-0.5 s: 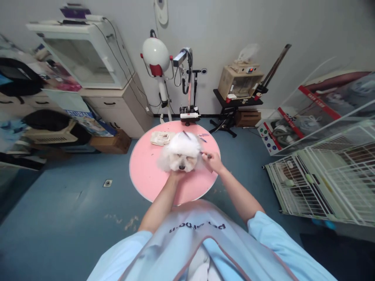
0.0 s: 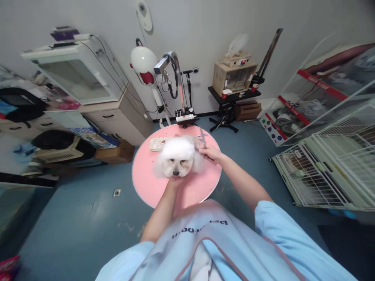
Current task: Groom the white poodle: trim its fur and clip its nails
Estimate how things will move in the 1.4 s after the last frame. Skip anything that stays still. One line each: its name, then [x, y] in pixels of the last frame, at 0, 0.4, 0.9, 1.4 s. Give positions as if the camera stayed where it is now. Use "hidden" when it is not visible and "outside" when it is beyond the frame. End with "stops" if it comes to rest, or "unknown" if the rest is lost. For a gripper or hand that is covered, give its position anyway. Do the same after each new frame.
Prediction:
white poodle: [178, 158] [180, 155] [183, 152] [177, 153]
purple grooming comb: [203, 138] [205, 162] [207, 186] [207, 186]

